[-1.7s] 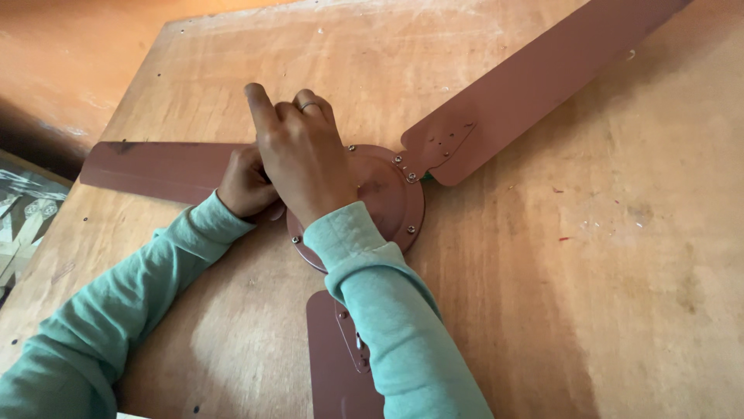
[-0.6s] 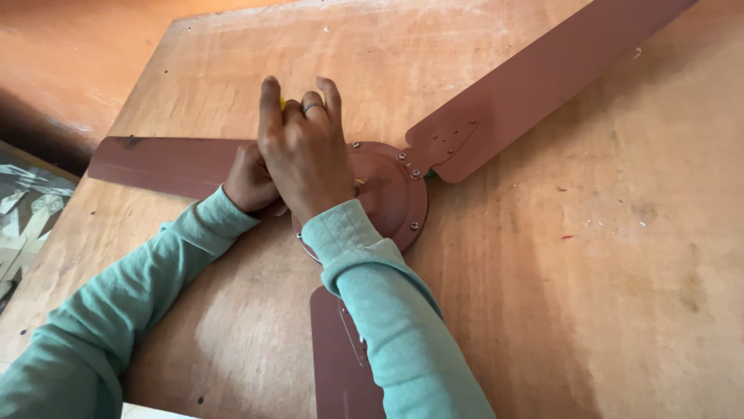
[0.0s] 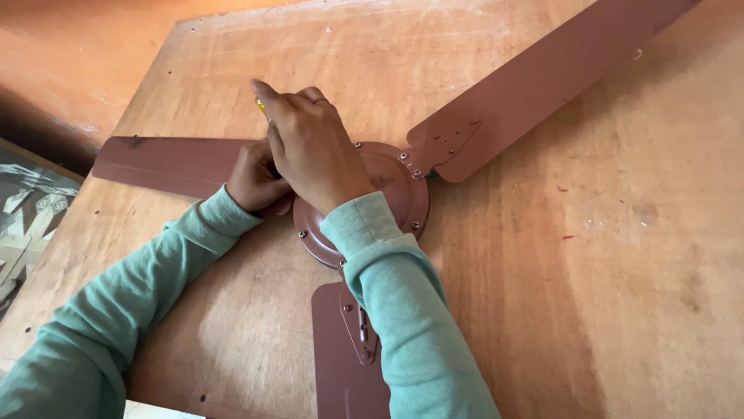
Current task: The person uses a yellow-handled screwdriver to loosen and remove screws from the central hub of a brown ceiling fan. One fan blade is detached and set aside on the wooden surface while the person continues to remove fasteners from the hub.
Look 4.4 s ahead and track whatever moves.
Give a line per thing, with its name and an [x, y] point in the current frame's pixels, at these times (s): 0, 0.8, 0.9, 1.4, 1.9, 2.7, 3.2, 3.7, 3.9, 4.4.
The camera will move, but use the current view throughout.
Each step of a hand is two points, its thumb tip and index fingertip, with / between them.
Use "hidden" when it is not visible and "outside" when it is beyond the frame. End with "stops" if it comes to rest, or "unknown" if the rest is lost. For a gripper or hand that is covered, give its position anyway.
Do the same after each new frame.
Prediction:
yellow-handled screwdriver: [262, 108] [264, 108] [274, 119] [276, 120] hidden hidden hidden [280, 107] [281, 108] hidden
right hand: [273, 118]/[259, 81] [267, 116]/[257, 90] [264, 117]/[255, 95] [260, 116]/[264, 94] [285, 124]/[260, 81] [271, 118]/[258, 81] [282, 119]/[260, 74] [284, 128]/[275, 78] [292, 126]/[277, 79] [283, 140]/[263, 88]

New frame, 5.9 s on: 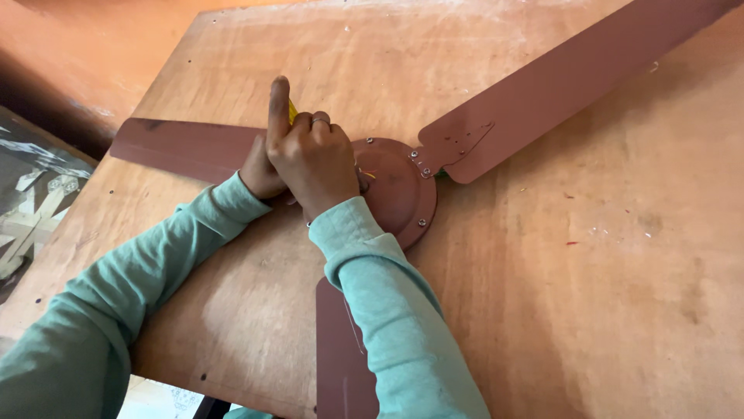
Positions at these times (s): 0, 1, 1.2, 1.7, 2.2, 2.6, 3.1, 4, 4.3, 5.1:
left hand: [318, 161]/[289, 87] [321, 163]/[322, 128] [307, 169]/[313, 142] [313, 164]/[318, 148] [311, 162]/[313, 144] [313, 162]/[314, 150] [312, 163]/[311, 155] [311, 166]/[309, 154] [310, 165]/[309, 147] [311, 165]/[313, 148]
right hand: [300, 130]/[288, 77] [304, 118]/[294, 81] [299, 124]/[292, 74] [303, 132]/[303, 82] [301, 125]/[292, 75] [285, 123]/[281, 79] [292, 114]/[294, 73] [295, 121]/[291, 75] [282, 119]/[281, 69] [301, 125]/[280, 63]

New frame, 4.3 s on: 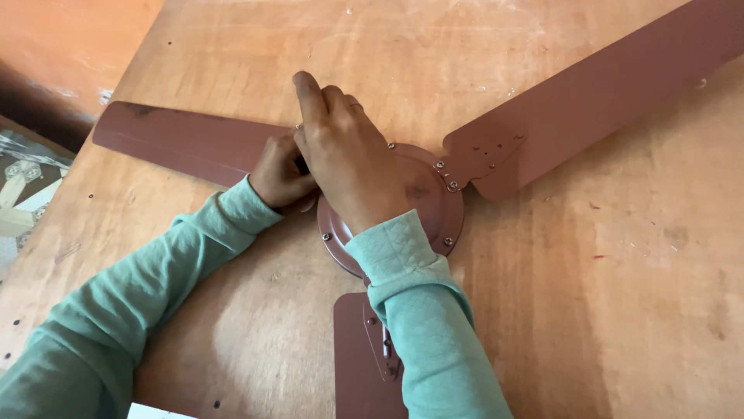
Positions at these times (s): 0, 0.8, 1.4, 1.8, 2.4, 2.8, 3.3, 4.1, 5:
right hand: [303, 127]/[305, 71] [323, 132]/[304, 64] [294, 117]/[301, 84] [326, 131]/[311, 68] [295, 114]/[309, 59] [315, 117]/[318, 69] [325, 130]/[312, 60] [324, 128]/[304, 65] [312, 113]/[308, 69]

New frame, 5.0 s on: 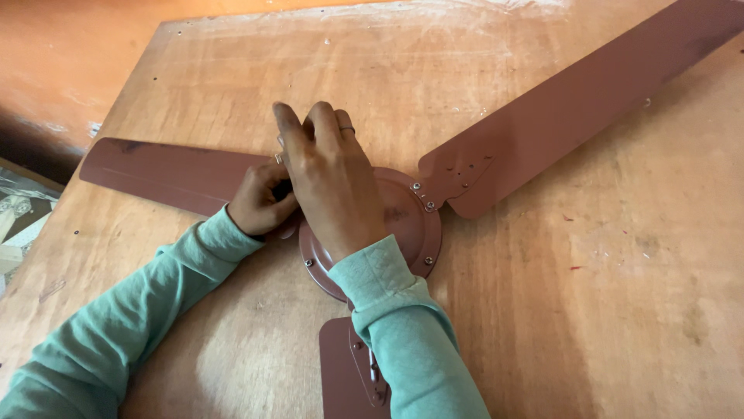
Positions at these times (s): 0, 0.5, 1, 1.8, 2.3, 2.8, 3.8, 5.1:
right hand: [290, 143]/[284, 102] [287, 150]/[286, 98] [303, 157]/[294, 109] [301, 163]/[275, 103] [304, 159]/[276, 106] [303, 160]/[279, 108] [293, 151]/[283, 104] [280, 161]/[280, 117]

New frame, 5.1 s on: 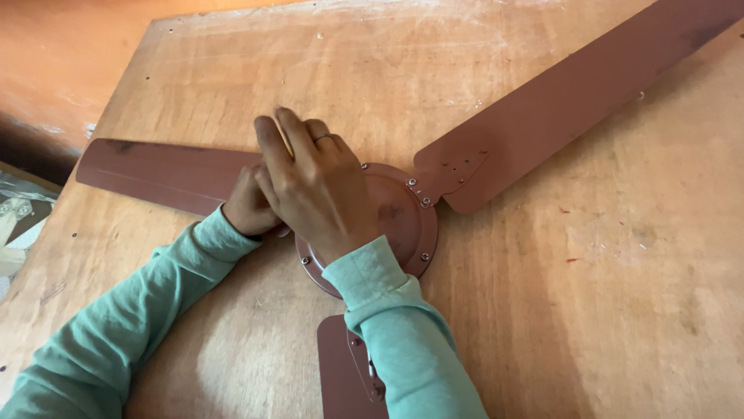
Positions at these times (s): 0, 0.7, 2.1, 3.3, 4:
yellow-handled screwdriver: hidden hidden [285, 148] [265, 308] [265, 343]
left hand: [293, 200]/[303, 174] [294, 198]/[301, 181] [298, 196]/[302, 174] [299, 190]/[301, 169] [325, 185]/[316, 175]
right hand: [270, 160]/[267, 115] [262, 149]/[271, 125] [283, 148]/[260, 105] [270, 187]/[274, 171] [253, 300]/[259, 306]

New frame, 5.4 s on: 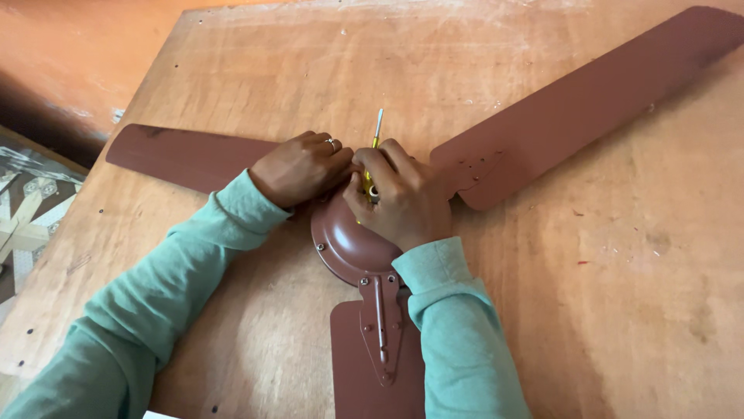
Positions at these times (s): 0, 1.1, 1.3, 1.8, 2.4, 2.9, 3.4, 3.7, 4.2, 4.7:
yellow-handled screwdriver: [371, 166] [374, 169] [372, 168] [372, 169] [373, 168] [373, 167] [369, 167] [372, 164] [353, 168] hidden
brown fan blade: [202, 161] [202, 161] [202, 161] [202, 161] [202, 161] [202, 161] [202, 161] [202, 161] [216, 167] [201, 173]
left hand: [350, 175]/[339, 167] [326, 187]/[336, 169] [343, 180]/[338, 168] [350, 169]/[321, 176] [328, 190]/[333, 172] [322, 193]/[327, 179] [334, 189]/[341, 175] [343, 191]/[351, 160] [303, 230]/[322, 163] [293, 231]/[319, 168]
right hand: [359, 172]/[363, 166] [361, 172]/[366, 163] [359, 174]/[364, 165] [360, 173]/[365, 163] [362, 172]/[365, 164] [361, 173]/[366, 164] [358, 173]/[363, 163] [363, 171]/[360, 159] [331, 187]/[339, 191] [336, 173]/[334, 183]

